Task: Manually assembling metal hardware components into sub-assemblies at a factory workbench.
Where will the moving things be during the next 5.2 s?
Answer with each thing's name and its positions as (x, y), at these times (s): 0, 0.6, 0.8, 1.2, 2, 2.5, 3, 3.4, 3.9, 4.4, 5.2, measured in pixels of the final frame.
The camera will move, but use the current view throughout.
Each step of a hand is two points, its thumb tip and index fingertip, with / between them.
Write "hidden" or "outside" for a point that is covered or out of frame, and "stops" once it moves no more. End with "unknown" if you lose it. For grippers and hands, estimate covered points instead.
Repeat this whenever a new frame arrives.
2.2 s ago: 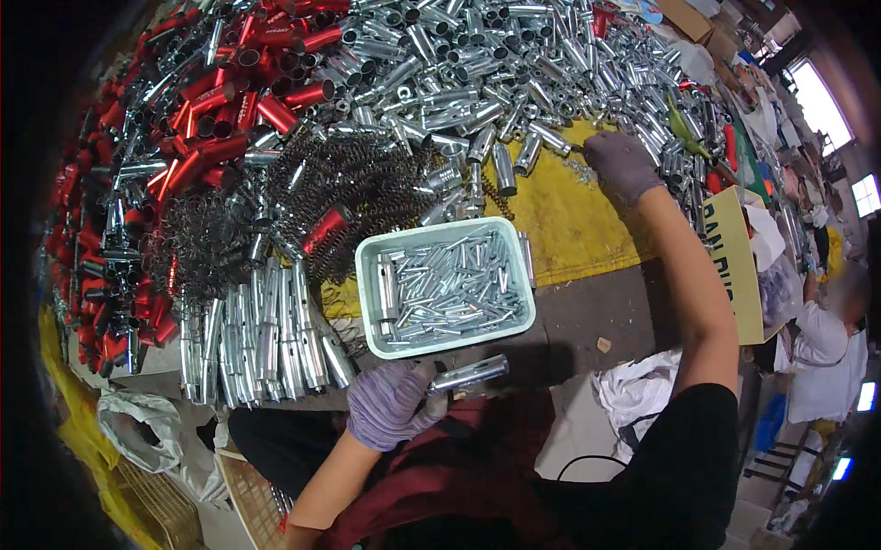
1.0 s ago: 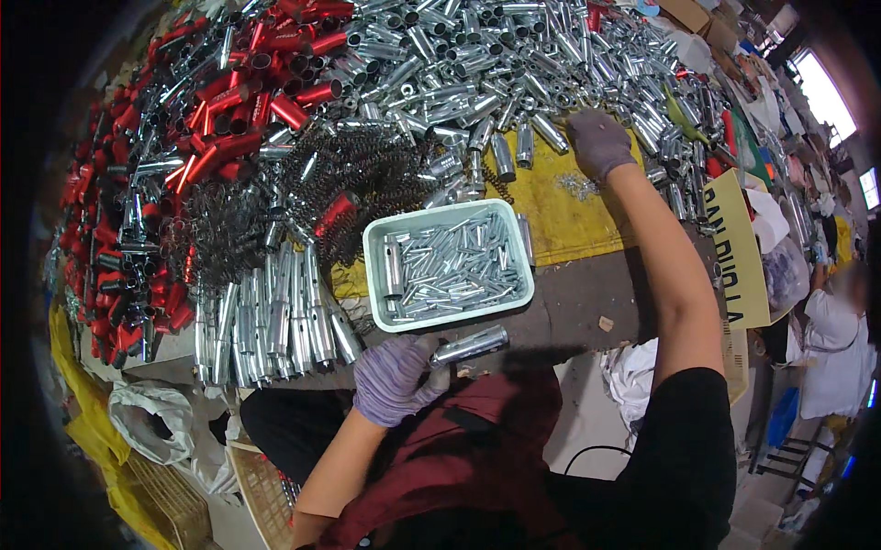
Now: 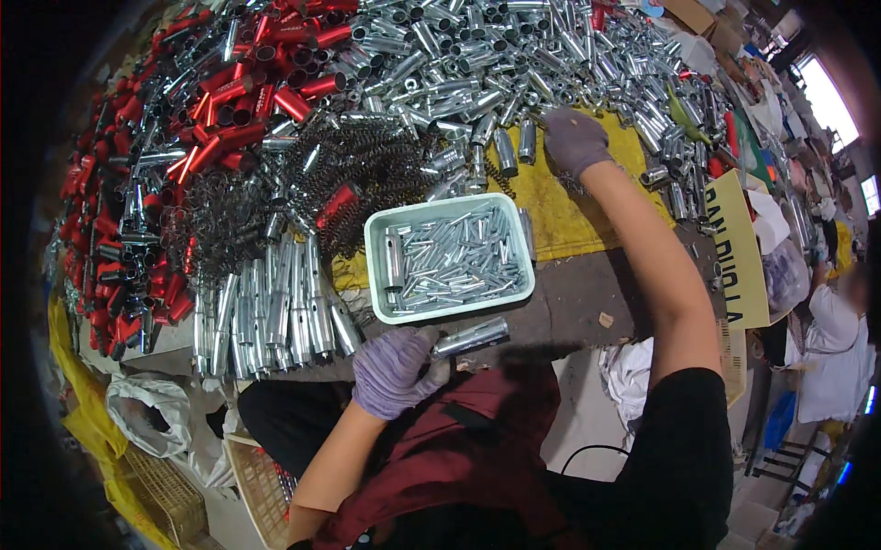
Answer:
silver inner barrel tube: (469, 338) (471, 338) (470, 340) (469, 336) (470, 336) (470, 331) (471, 332) (472, 330) (468, 327) (467, 324) (465, 318)
thin dark metal pin: (541, 125) (533, 137) (549, 164) (608, 143) (603, 188) (561, 157) (560, 198) (559, 231) (597, 183) (624, 220) (633, 235)
bunch of small metal scraps: (573, 186) (573, 186) (573, 186) (573, 186) (604, 219) (598, 244) (611, 282) (617, 288) (617, 288) (617, 288) (634, 333)
left hand: (446, 361)/(434, 333) (445, 359)/(436, 331) (446, 360)/(438, 333) (448, 362)/(435, 331) (446, 357)/(434, 327) (446, 356)/(434, 325) (447, 357)/(435, 326) (446, 352)/(436, 322) (447, 353)/(434, 322) (446, 350)/(434, 322) (446, 349)/(430, 315)
right hand: (555, 129)/(555, 127) (547, 132)/(548, 128) (574, 164)/(567, 158) (628, 160)/(624, 148) (627, 203)/(618, 196) (584, 175)/(582, 171) (634, 261)/(624, 254) (583, 237)/(576, 223) (614, 194)/(609, 182) (640, 234)/(639, 228) (645, 308)/(631, 295)

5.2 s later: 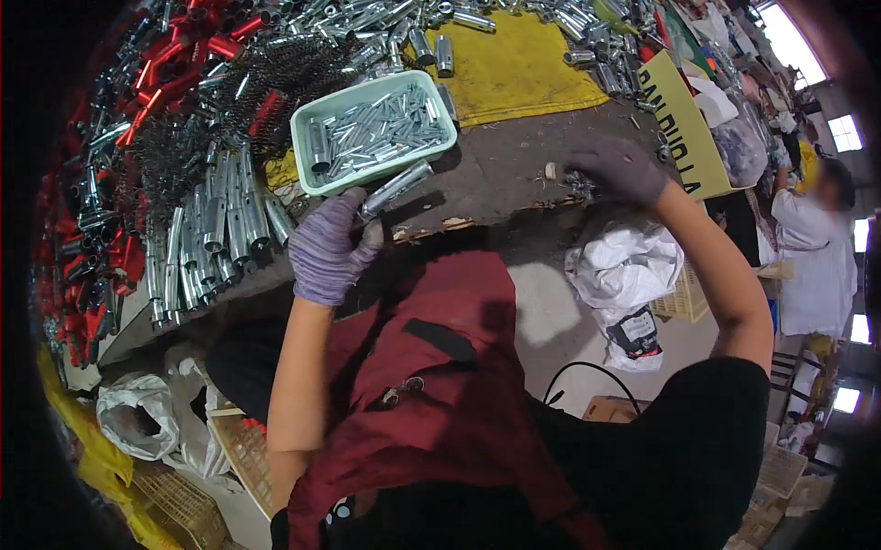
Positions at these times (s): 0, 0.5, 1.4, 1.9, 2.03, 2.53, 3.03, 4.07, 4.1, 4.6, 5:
silver inner barrel tube: (395, 188) (395, 188) (399, 190) (394, 185) (381, 181) (390, 243) (322, 279) (199, 345) (200, 348) (239, 335) (372, 350)
chrome outer sleeve: hidden hidden hidden hidden hidden hidden hidden (116, 316) (118, 316) (184, 227) (389, 276)
thin dark metal pin: (565, 108) (572, 116) hidden hidden hidden hidden (279, 170) hidden hidden hidden hidden
left hand: (381, 224)/(361, 192) (379, 223)/(359, 191) (381, 224)/(362, 194) (380, 223)/(359, 193) (371, 219)/(347, 185) (414, 259)/(381, 213) (323, 316)/(334, 284) (204, 368)/(209, 345) (203, 370)/(209, 347) (240, 369)/(250, 337) (393, 357)/(369, 327)
right hand: (590, 173)/(573, 161) (592, 123)/(582, 110) (619, 205)/(601, 188) (622, 220)/(608, 208) (628, 195)/(616, 182) (396, 216)/(394, 202) (282, 170)/(290, 154) (117, 302)/(114, 295) (117, 300)/(114, 296) (157, 234)/(163, 167) (386, 222)/(395, 191)

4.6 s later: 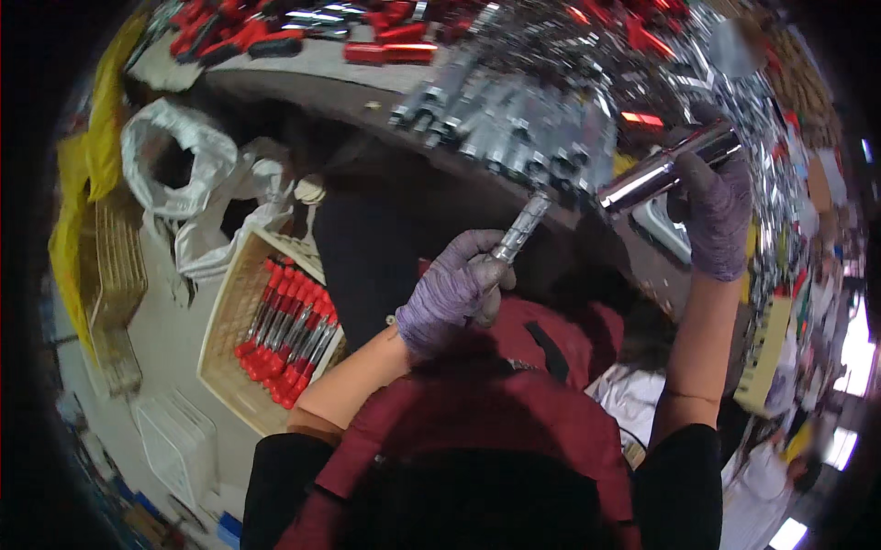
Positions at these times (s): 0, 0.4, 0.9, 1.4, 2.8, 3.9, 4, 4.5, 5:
silver inner barrel tube: (518, 234) (596, 341) hidden hidden hidden hidden hidden hidden hidden
chrome outer sleeve: (668, 168) (665, 312) (620, 334) (630, 279) (528, 368) (615, 288) (595, 293) (612, 246) (667, 282)
red metal sleeve: hidden hidden hidden hidden hidden (777, 146) (777, 146) (782, 143) (732, 262)
left hand: (500, 262)/(507, 242) (605, 357)/(607, 325) (606, 342)/(606, 332) (627, 309)/(620, 284) (490, 380)/(509, 347) (606, 307)/(615, 282) (590, 313)/(598, 294) (629, 257)/(606, 266) (631, 314)/(640, 277)
right hand: (676, 154)/(679, 114) (704, 292)/(698, 274) (653, 293)/(648, 278) (666, 211)/(663, 199) (572, 364)/(580, 350) (776, 163)/(774, 166) (773, 164)/(775, 165) (777, 148)/(781, 149) (711, 296)/(681, 241)

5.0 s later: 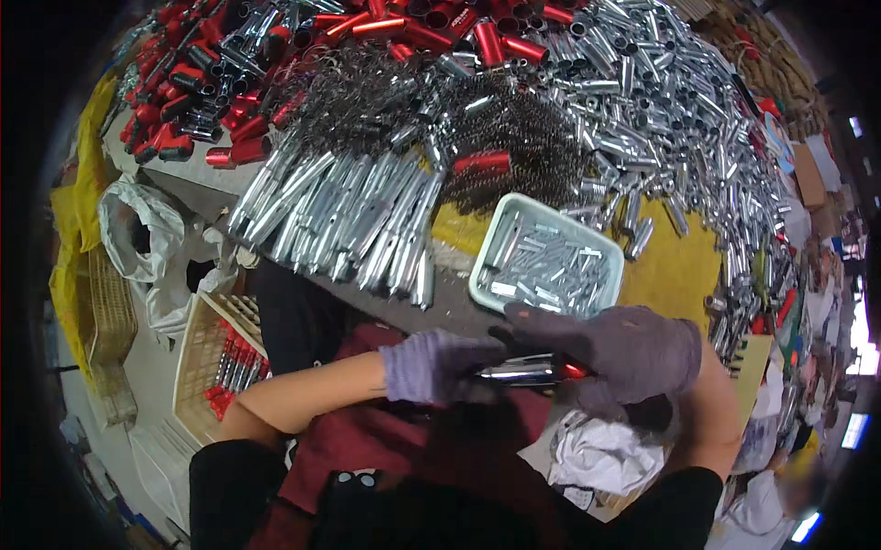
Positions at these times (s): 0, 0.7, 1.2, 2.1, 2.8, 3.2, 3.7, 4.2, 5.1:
chrome outer sleeve: (520, 370) (427, 416) (365, 402) (259, 344) (218, 311) (250, 328) (461, 382) (538, 365) (524, 373)
red metal sleeve: (573, 370) (445, 425) (370, 365) (243, 331) (199, 283) (236, 309) (470, 443) (583, 412) (563, 416)
dark coil spring: hidden hidden hidden (204, 318) (225, 246) (279, 271) hidden hidden hidden
red and black pistol-grip handle: (173, 146) (173, 146) (173, 146) (173, 146) (167, 150) (160, 205) (579, 459) (646, 422) (615, 440)
left hand: (484, 401)/(505, 355) (436, 433)/(453, 424) (367, 392)/(386, 393) (279, 358)/(269, 322) (227, 307)/(226, 288) (260, 342)/(259, 297) (465, 426)/(497, 370) (540, 396)/(562, 350) (517, 390)/(548, 359)
right hand: (566, 398)/(526, 323) (401, 411)/(411, 355) (555, 182)/(567, 167) (207, 322)/(207, 305) (172, 159)/(177, 137) (143, 248)/(147, 176) (576, 493)/(569, 472) (620, 453)/(651, 408) (608, 457)/(609, 428)

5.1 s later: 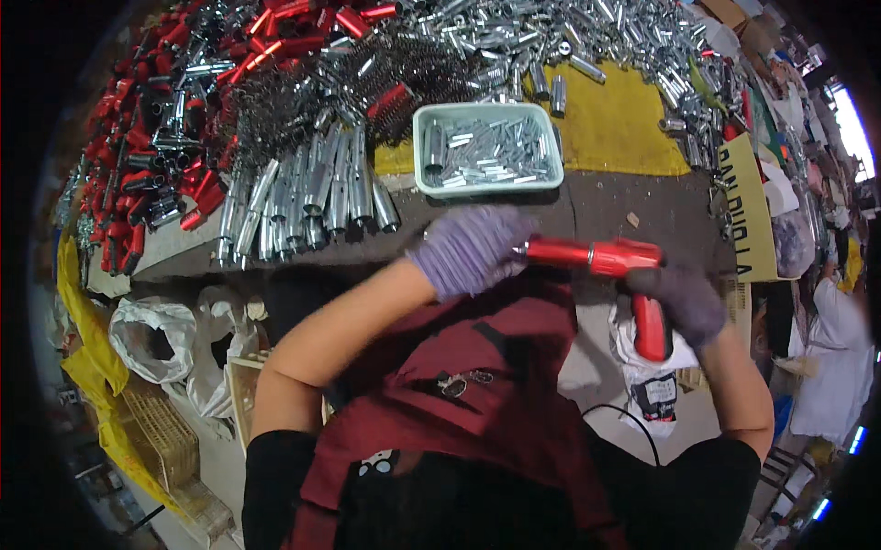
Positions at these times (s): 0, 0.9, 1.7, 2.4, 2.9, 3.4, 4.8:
silver inner barrel tube: hidden hidden (294, 103) (479, 187) (499, 204) (487, 208) (478, 253)
chrome outer sleeve: (515, 249) (495, 298) (368, 148) (463, 230) (466, 231) (457, 234) hidden
red metal sleeve: (557, 253) (544, 303) (455, 209) hidden hidden hidden hidden
red and black pistol-grip handle: (633, 268) (615, 316) (535, 276) (386, 271) hidden hidden (372, 283)
silver threaded nozzle cap: hidden hidden hidden hidden (502, 79) (533, 172) (500, 233)
left hand: (518, 268)/(529, 225) (500, 307)/(500, 275) (367, 193)/(333, 118) (478, 246)/(473, 210) (487, 246)/(486, 237) (484, 248)/(485, 222) (491, 280)/(481, 251)
right hand: (630, 279)/(622, 260) (603, 327)/(600, 271) (545, 280)/(517, 212) (506, 123)/(507, 107) (503, 71)/(515, 68) (540, 198)/(527, 153) (487, 263)/(502, 213)

